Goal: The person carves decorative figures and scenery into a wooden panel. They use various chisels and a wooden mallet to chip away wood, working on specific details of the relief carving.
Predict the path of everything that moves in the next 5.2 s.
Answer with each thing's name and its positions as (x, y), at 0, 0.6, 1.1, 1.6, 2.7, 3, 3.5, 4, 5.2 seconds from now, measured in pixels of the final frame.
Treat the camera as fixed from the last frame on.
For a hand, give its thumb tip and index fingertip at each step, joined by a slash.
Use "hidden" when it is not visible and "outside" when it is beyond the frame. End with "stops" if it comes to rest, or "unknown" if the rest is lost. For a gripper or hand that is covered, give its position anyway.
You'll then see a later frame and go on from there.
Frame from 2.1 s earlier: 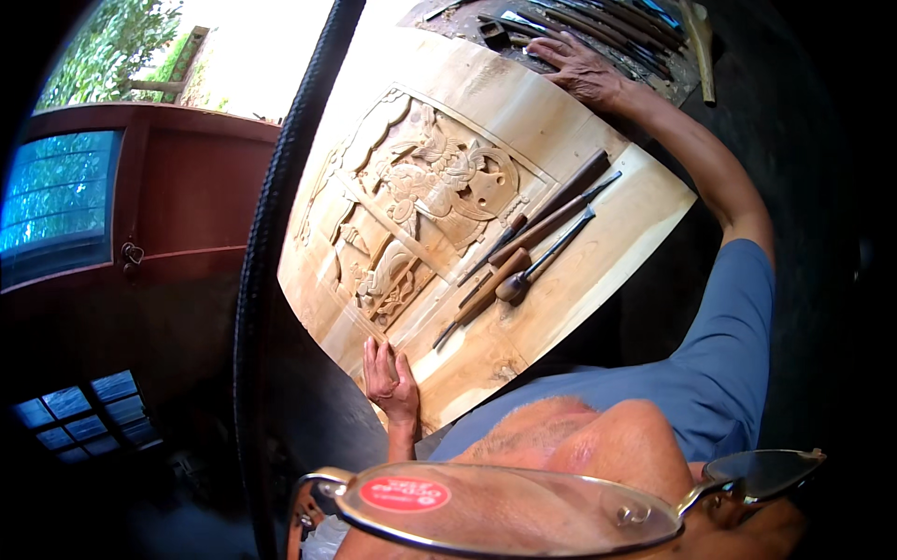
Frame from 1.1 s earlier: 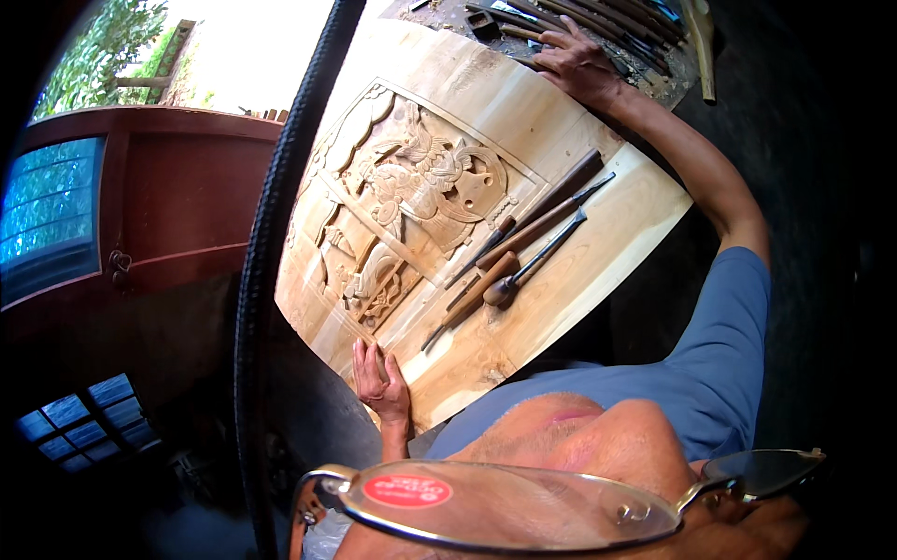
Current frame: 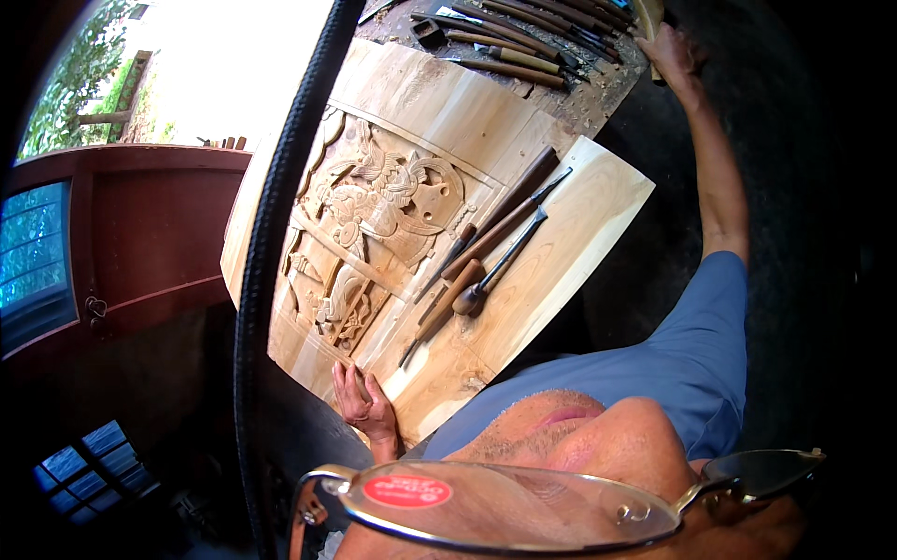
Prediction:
pale wooden mallet: (652, 25) (646, 12) (610, 67) stops
left hand: (367, 379)/(353, 367) (370, 378)/(354, 366) (370, 376)/(354, 365) (370, 376)/(354, 364) (371, 379)/(354, 367) (369, 379)/(353, 366) (367, 384)/(346, 373) (364, 412)/(344, 413) (364, 411)/(344, 411)
right hand: (643, 36)/(660, 27) (657, 42)/(659, 23) (587, 25)/(586, 13) (594, 6)/outside (586, 32)/(585, 26) (581, 44)/(581, 38) (600, 48)/(601, 45) (587, 42)/(590, 40) (539, 121)/(534, 113)

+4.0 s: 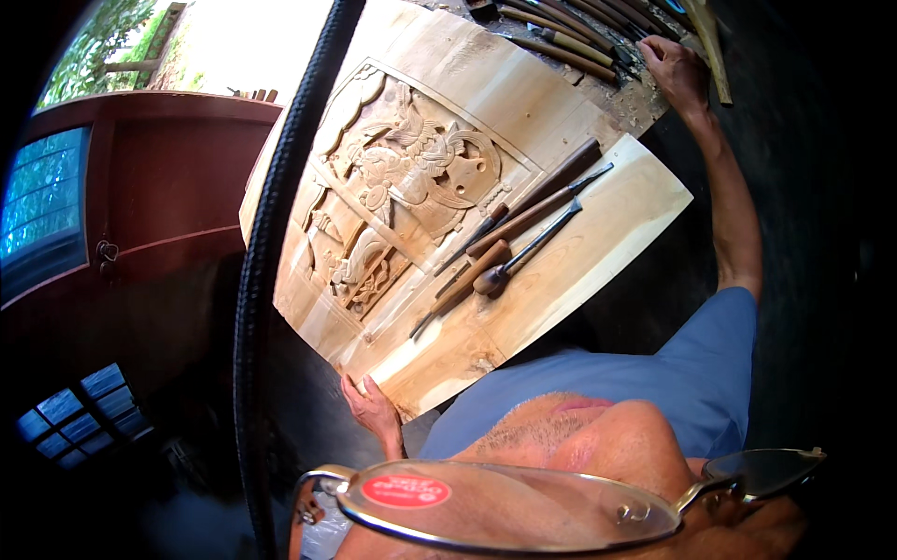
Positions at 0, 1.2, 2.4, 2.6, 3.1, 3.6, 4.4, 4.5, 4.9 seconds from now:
narrow chisel with light brown wooden handle: (462, 286) (462, 286) (467, 285) (464, 287) (515, 295) outside (570, 24) (568, 118) (496, 317)
left hand: (367, 378)/(346, 376) (367, 378)/(346, 374) (439, 327)/(428, 316) (431, 326)/(423, 316) (462, 347)/(460, 341) (432, 345)/(420, 337) (437, 347)/(421, 338) (444, 348)/(423, 333) (446, 342)/(404, 320)
right hand: (643, 42)/(645, 40) (587, 112)/(582, 103) (499, 269)/(491, 265) (494, 270)/(483, 267) (491, 337)/(461, 321) outside (497, 42)/(492, 25) (484, 147)/(470, 126) (460, 336)/(444, 320)

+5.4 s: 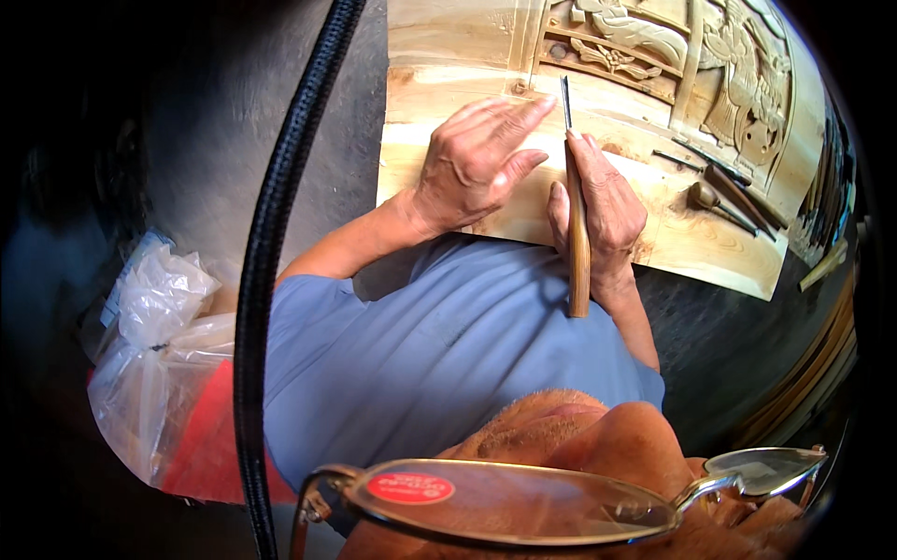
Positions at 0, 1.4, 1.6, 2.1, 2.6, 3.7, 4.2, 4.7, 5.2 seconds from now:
narrow chisel with light brown wooden handle: (576, 203) (531, 205) (532, 205) (520, 201) (517, 197) (519, 197) (518, 193) stops
left hand: (542, 157)/(550, 99) (531, 213)/(532, 124) (525, 215)/(527, 125) (523, 225)/(521, 125) (520, 216)/(522, 127) (516, 209)/(525, 123) stops
right hand: (558, 180)/(573, 134) (531, 180)/(535, 137) (529, 177)/(533, 133) (518, 184)/(524, 132) (515, 184)/(522, 134) (513, 180)/(522, 131) stops

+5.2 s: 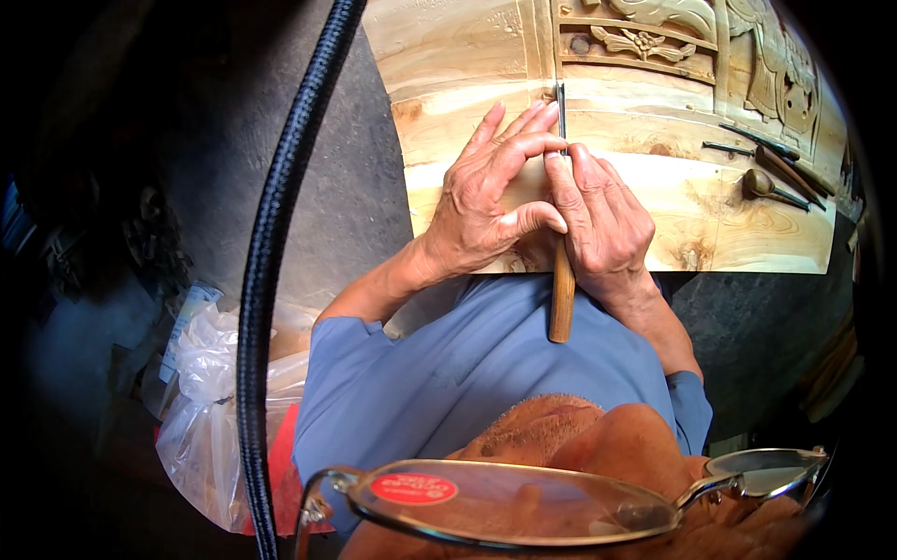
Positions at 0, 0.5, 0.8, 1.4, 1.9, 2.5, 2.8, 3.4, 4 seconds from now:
left hand: (569, 239)/(562, 141) (576, 230)/(562, 129) (574, 257)/(564, 135) (566, 246)/(562, 132) (562, 235)/(562, 129) (562, 225)/(561, 129) (564, 225)/(563, 126) stops

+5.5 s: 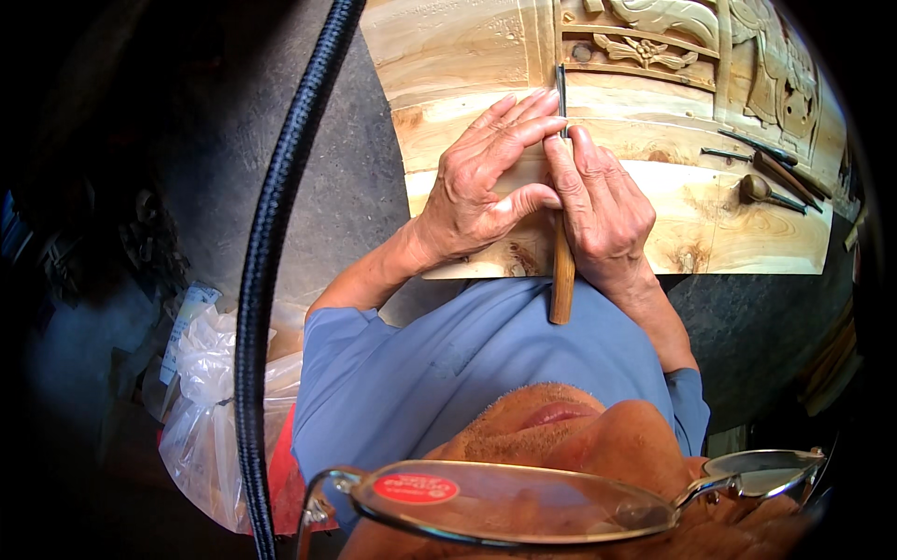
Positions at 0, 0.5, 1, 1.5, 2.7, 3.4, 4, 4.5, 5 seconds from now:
narrow chisel with light brown wooden handle: (563, 199) (566, 190) (568, 200) (562, 199) (561, 187) (565, 191) (564, 185) (563, 179) (562, 170)
right hand: (549, 181)/(553, 132) (560, 173)/(556, 121) (555, 181)/(560, 132) (551, 179)/(555, 128) (554, 171)/(553, 119) (559, 179)/(555, 121) (559, 170)/(554, 113) (556, 161)/(552, 107) (558, 146)/(550, 93)

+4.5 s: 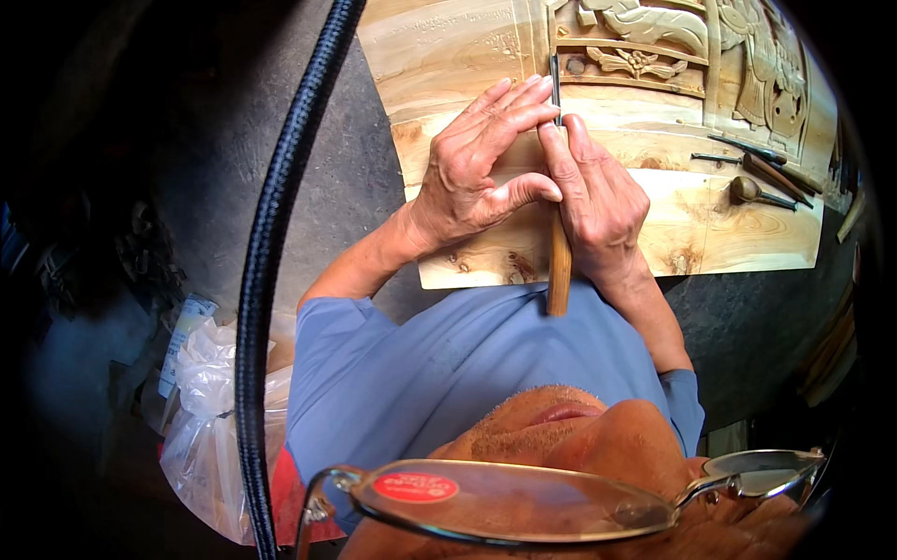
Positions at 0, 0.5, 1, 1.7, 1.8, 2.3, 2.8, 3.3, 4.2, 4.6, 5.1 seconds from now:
narrow chisel with light brown wooden handle: (559, 189) (558, 180) (559, 184) (552, 177) (552, 173) (559, 180) (554, 173) (553, 168) (559, 158) (560, 146) (564, 161)
left hand: (562, 205)/(555, 108) (564, 196)/(551, 92) (562, 219)/(550, 104) (563, 185)/(550, 96) (562, 186)/(552, 92) (563, 195)/(552, 97) (559, 188)/(549, 91) (558, 184)/(549, 86) (561, 172)/(551, 71) (565, 169)/(546, 60) (559, 201)/(547, 70)
right hand: (551, 172)/(548, 120) (553, 157)/(546, 106) (555, 161)/(547, 113) (542, 154)/(544, 105) (543, 153)/(545, 102) (551, 160)/(548, 105) (543, 154)/(545, 100) (548, 151)/(545, 95) (546, 143)/(545, 87) (549, 130)/(548, 75) (556, 133)/(548, 82)

